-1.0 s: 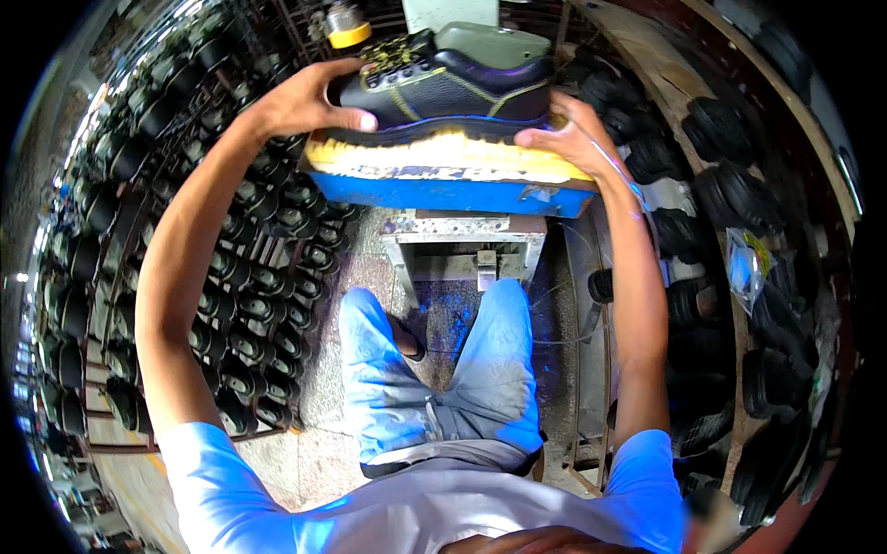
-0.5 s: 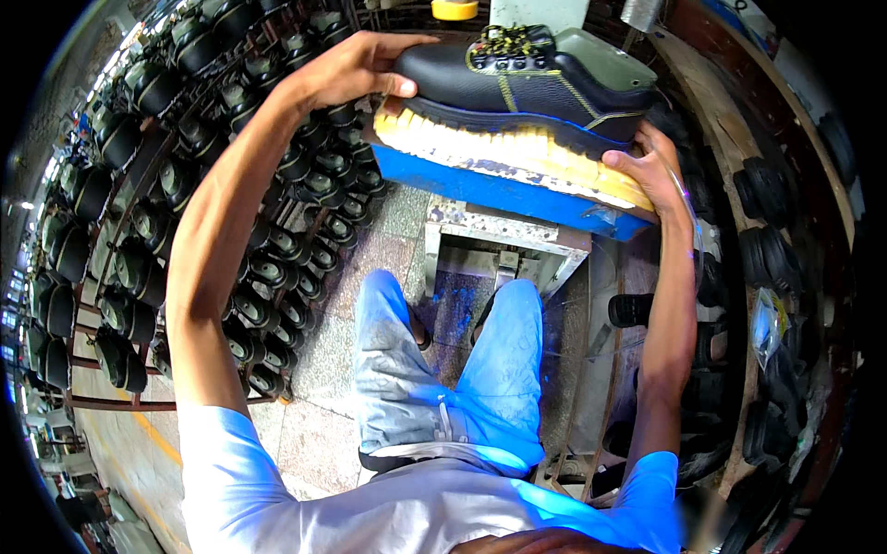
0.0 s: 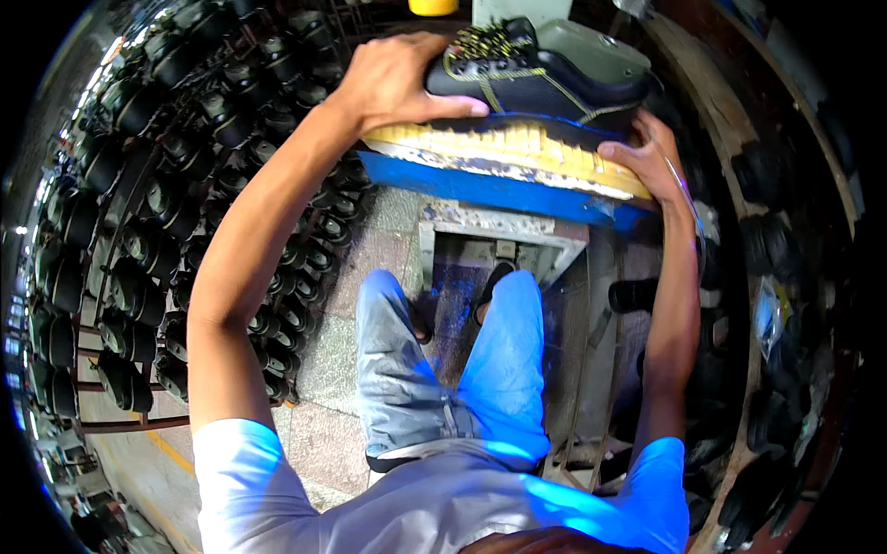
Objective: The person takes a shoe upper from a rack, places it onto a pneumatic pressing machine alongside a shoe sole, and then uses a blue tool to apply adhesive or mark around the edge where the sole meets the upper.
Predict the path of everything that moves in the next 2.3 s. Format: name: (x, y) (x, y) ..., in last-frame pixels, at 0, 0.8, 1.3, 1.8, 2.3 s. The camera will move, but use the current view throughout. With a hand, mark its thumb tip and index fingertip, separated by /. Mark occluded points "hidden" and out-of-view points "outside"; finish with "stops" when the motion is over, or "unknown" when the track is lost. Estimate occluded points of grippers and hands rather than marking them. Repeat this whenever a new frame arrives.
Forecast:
black leather shoe with sole: (534, 80) (517, 90) (482, 143) (549, 166) (480, 154)
blue marking pen: (683, 188) (678, 217) (671, 275) (640, 331) (601, 260)
blue swivel platform with yellow pad: (506, 169) (508, 170) (498, 202) (518, 218) (485, 197)
left hand: (477, 110)/(434, 54) (400, 82)/(407, 45) (437, 215)/(429, 175) (582, 313)/(599, 291) (480, 256)/(445, 226)
right hand: (598, 148)/(608, 103) (604, 138)/(606, 111) (662, 241)/(642, 205) (618, 289)/(596, 264) (559, 207)/(525, 188)

